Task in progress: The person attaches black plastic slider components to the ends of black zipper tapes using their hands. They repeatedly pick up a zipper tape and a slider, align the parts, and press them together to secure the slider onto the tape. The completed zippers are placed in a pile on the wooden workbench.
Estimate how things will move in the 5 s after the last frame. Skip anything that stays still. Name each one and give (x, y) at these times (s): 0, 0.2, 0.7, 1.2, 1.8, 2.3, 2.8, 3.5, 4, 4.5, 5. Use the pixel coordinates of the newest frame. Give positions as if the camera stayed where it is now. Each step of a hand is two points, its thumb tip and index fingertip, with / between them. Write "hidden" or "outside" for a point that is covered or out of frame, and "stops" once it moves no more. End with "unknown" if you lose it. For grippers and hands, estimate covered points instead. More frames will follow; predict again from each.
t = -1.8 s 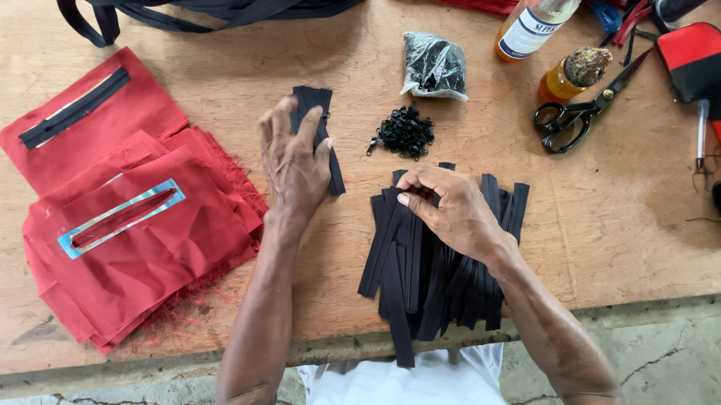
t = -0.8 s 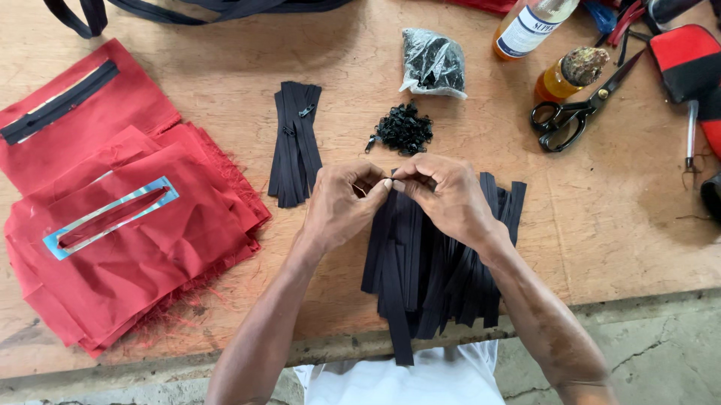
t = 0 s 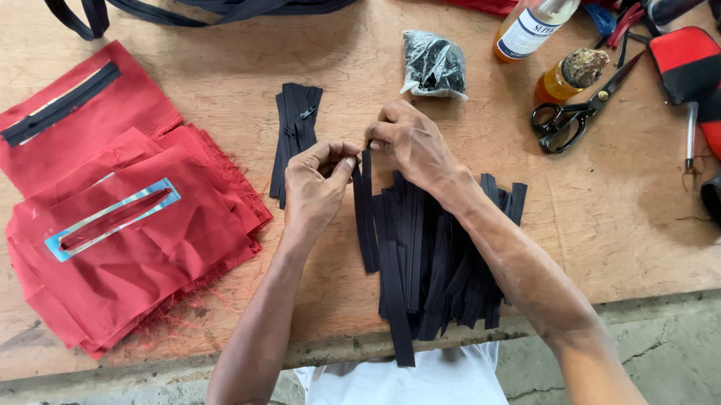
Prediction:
small black zipper slider: (370, 144) (370, 144) (395, 173) (382, 161) stops
left hand: (355, 157)/(358, 149) (360, 160)/(359, 149) (373, 167)/(365, 140) (381, 169)/(361, 142) (379, 167)/(358, 144) (374, 166)/(373, 148) (374, 170)/(377, 153) (377, 171)/(380, 152) (375, 173)/(379, 155) (376, 172)/(379, 155) (373, 171)/(371, 149)
right hand: (373, 143)/(371, 135) (372, 144)/(373, 137) (409, 182)/(407, 178) (393, 160)/(388, 151) (390, 162)/(386, 151) (392, 165)/(388, 159) (395, 168)/(390, 170) (394, 166)/(393, 168) (393, 168)/(392, 169) (387, 170)/(388, 168) (390, 171)/(387, 160)

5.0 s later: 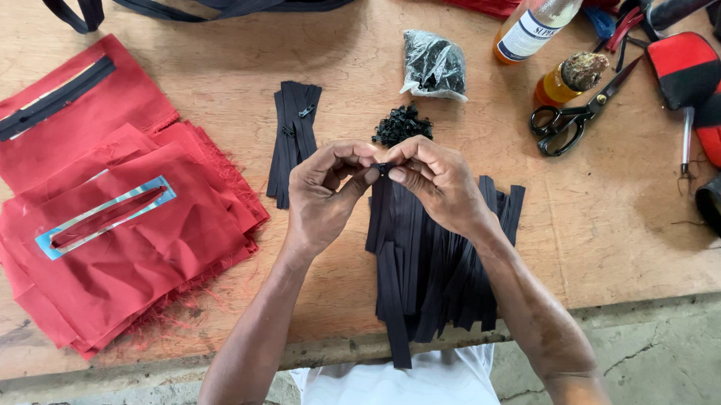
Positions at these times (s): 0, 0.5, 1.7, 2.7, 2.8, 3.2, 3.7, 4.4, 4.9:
black zipper tape: (376, 209) (378, 216) (369, 201) (319, 183) (311, 172) (311, 149) hidden hidden hidden
black zipper tape: hidden hidden hidden hidden hidden (396, 257) (374, 242) stops
left hand: (374, 174)/(372, 152) (370, 161)/(373, 162) (320, 131)/(358, 150) (320, 126)/(313, 126) (316, 111)/(306, 108) (311, 99)/(305, 81) (390, 194)/(390, 187) (383, 179)/(388, 178) (380, 175)/(381, 182)
right hand: (391, 175)/(387, 164) (380, 179)/(380, 173) (377, 161)/(378, 159) (390, 204)/(393, 196) (386, 234)/(392, 220) (394, 243)/(400, 241) (402, 186)/(397, 168) (389, 186)/(386, 174) (387, 184)/(391, 181)

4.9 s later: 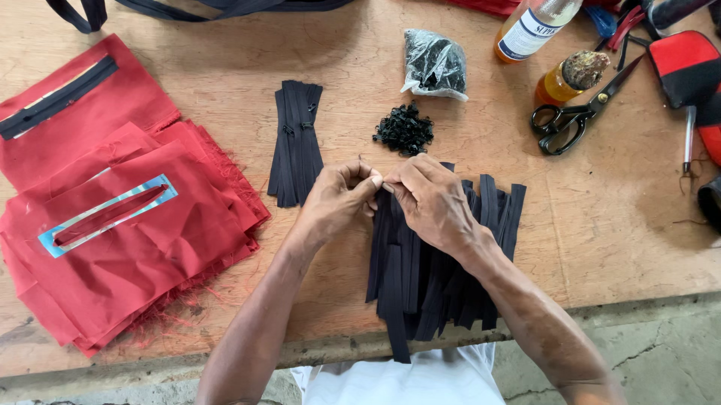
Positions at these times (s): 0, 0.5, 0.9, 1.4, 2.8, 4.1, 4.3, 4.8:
black zipper tape: (379, 243) (370, 223) (365, 219) (366, 217) (365, 220) (374, 211) stops
small black zipper slider: hidden hidden hidden (381, 122) (376, 161) (383, 167) stops
left hand: (381, 175)/(382, 182) (359, 166)/(364, 162) (363, 163)/(361, 157) (363, 163)/(365, 153) (374, 166)/(358, 146) (375, 170)/(379, 152) stops
right hand: (388, 183)/(392, 180) (381, 144)/(379, 132) (388, 130)/(385, 122) (390, 123)/(387, 121) (383, 160)/(379, 153) (392, 169)/(388, 169) stops

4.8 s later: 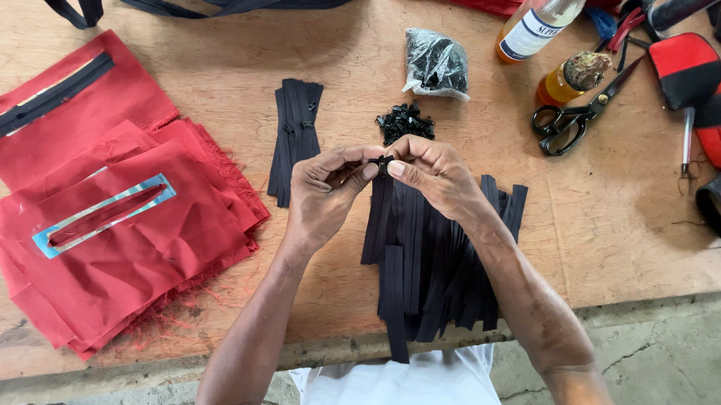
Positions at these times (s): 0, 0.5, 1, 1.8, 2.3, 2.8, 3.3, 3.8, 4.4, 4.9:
black zipper tape: (376, 214) (377, 214) (377, 213) (361, 218) (369, 206) (373, 207) (359, 206) (303, 169) hidden hidden
black zipper tape: (393, 304) (393, 304) (393, 304) (393, 304) (393, 304) (393, 304) (393, 304) (393, 304) (403, 261) (390, 243)
small black zipper slider: (383, 164) (382, 167) (381, 166) (365, 170) (375, 165) (375, 166) (363, 187) hidden hidden hidden
left hand: (376, 171)/(380, 153) (375, 172)/(380, 156) (376, 170)/(379, 152) (360, 157)/(361, 161) (330, 138)/(361, 157) (360, 154)/(364, 159) (363, 154)/(365, 148) (300, 116)/(296, 110) (396, 210)/(407, 217) (391, 190)/(391, 189)
right hand: (393, 167)/(387, 166) (391, 168)/(385, 166) (389, 168)/(385, 167) (369, 180)/(368, 167) (380, 163)/(382, 164) (375, 165)/(380, 167) (365, 184)/(366, 182) (391, 255)/(395, 230) (406, 216)/(401, 214) (398, 189)/(398, 181)

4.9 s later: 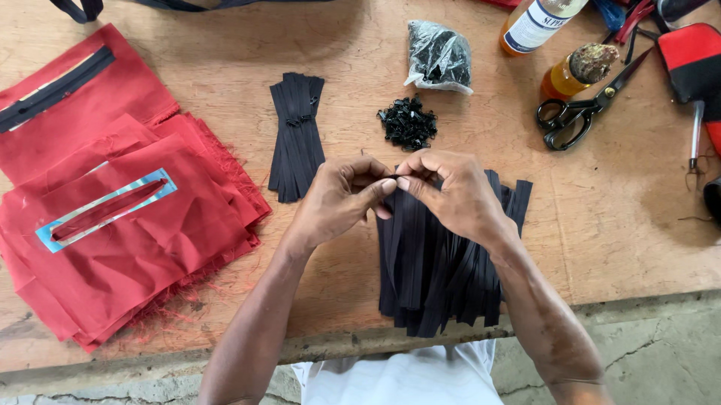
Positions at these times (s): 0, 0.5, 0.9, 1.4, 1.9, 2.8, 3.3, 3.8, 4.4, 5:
black zipper tape: (392, 239) (386, 243) (370, 211) (370, 209) (367, 214) (374, 204) (378, 209) (377, 211) (383, 210) (384, 210)
small black zipper slider: hidden hidden (385, 132) (389, 139) (381, 152) (380, 152) (386, 162) stops
left hand: (393, 185)/(393, 184) (382, 180)/(388, 185) (358, 154)/(359, 147) (370, 157)/(364, 143) (376, 159)/(356, 143) (371, 156)/(372, 142) (377, 165)/(379, 148) (381, 167)/(384, 151) stops
right hand: (400, 183)/(401, 175) (396, 193)/(396, 187) (395, 138)/(390, 132) (389, 139)/(391, 136) (388, 151)/(383, 141) (388, 157)/(384, 149) (393, 166)/(390, 165) stops

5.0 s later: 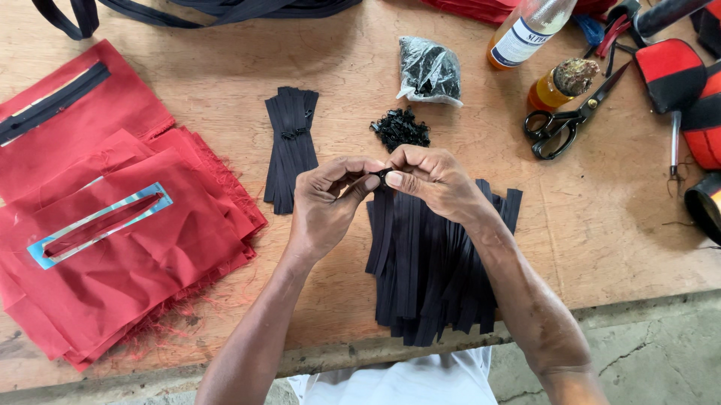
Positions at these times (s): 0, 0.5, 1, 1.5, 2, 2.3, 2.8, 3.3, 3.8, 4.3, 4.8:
black zipper tape: (380, 223) (379, 223) (379, 223) (378, 222) (377, 220) (366, 226) (352, 227) (338, 228) (343, 228) (352, 211) (347, 235)
small black zipper slider: (382, 177) (382, 177) (382, 177) (381, 175) (374, 176) (365, 186) (356, 182) (362, 178) stops
left hand: (377, 182)/(380, 166) (376, 181)/(380, 164) (376, 182)/(380, 168) (377, 180)/(374, 158) (365, 165)/(371, 165) (362, 164)/(363, 167) (355, 164)/(357, 169) (356, 160)/(360, 166) (360, 163)/(365, 172) (366, 166)/(362, 175) (360, 170)/(367, 180)
right hand: (392, 177)/(387, 178) (391, 177)/(387, 178) (391, 178)/(386, 179) (386, 178)/(386, 178) (381, 179)/(383, 177) (363, 205)/(374, 174) (357, 193)/(358, 178) (365, 177)/(367, 173) (366, 176)/(364, 169) (369, 178)/(369, 174) (375, 181)/(368, 177)

